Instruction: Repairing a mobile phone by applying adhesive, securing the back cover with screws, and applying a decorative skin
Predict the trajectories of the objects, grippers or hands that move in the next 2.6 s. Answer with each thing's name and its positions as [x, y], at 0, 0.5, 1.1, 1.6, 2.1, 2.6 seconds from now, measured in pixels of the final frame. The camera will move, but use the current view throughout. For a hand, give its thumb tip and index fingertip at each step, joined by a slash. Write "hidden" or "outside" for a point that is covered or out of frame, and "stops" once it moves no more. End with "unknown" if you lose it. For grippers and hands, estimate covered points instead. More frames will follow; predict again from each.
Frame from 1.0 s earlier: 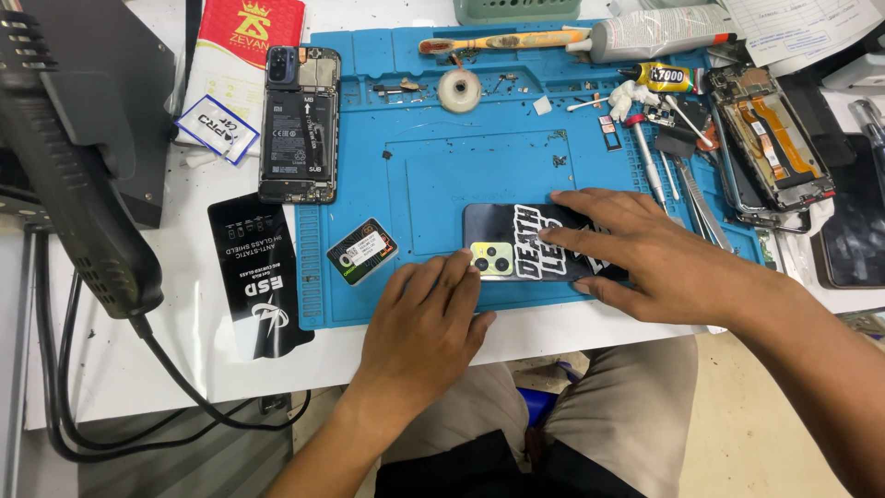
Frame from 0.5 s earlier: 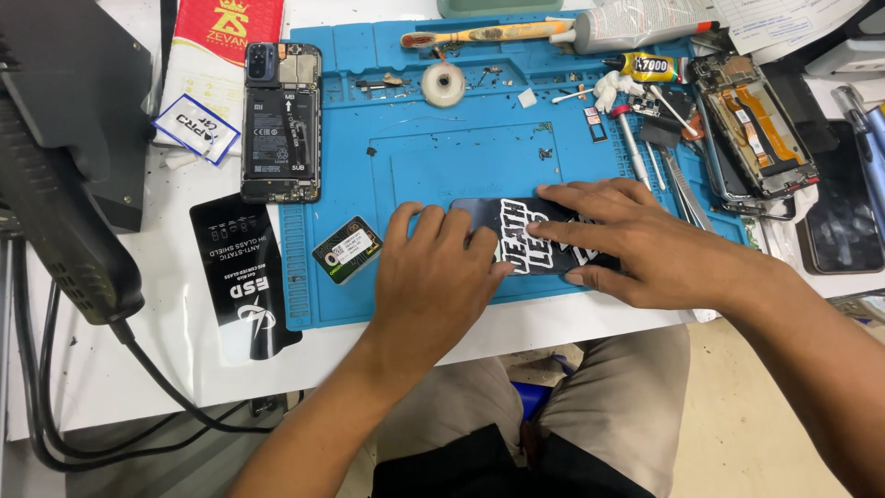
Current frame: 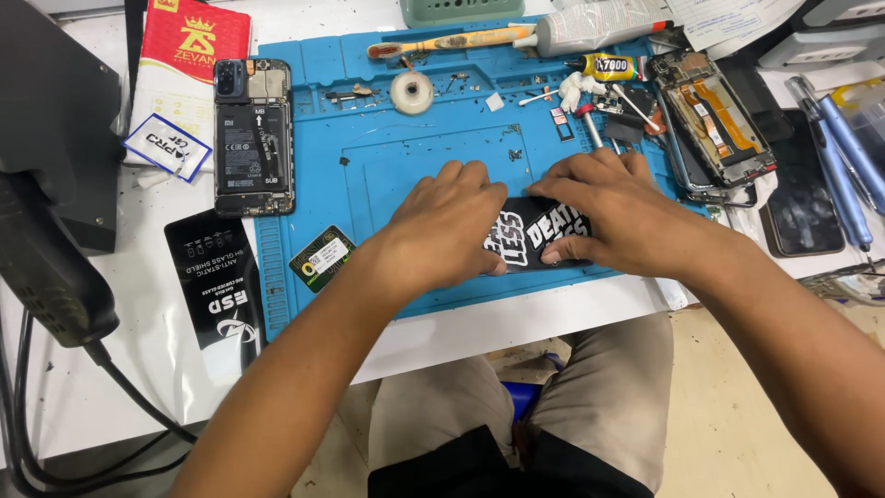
black phone with DEATH LESS lettering: [523, 232] [534, 247] [547, 257] [589, 246] [592, 262] [578, 281]
left hand: [502, 272]/[494, 215] [499, 279]/[508, 224] [515, 264]/[515, 251] [556, 261]/[540, 264] [576, 301]/[563, 285] [606, 291]/[571, 243]
right hand: [549, 262]/[531, 194] [576, 237]/[566, 213] [597, 261]/[591, 222] [597, 301]/[593, 264] [623, 367]/[611, 324] [634, 413]/[638, 337]

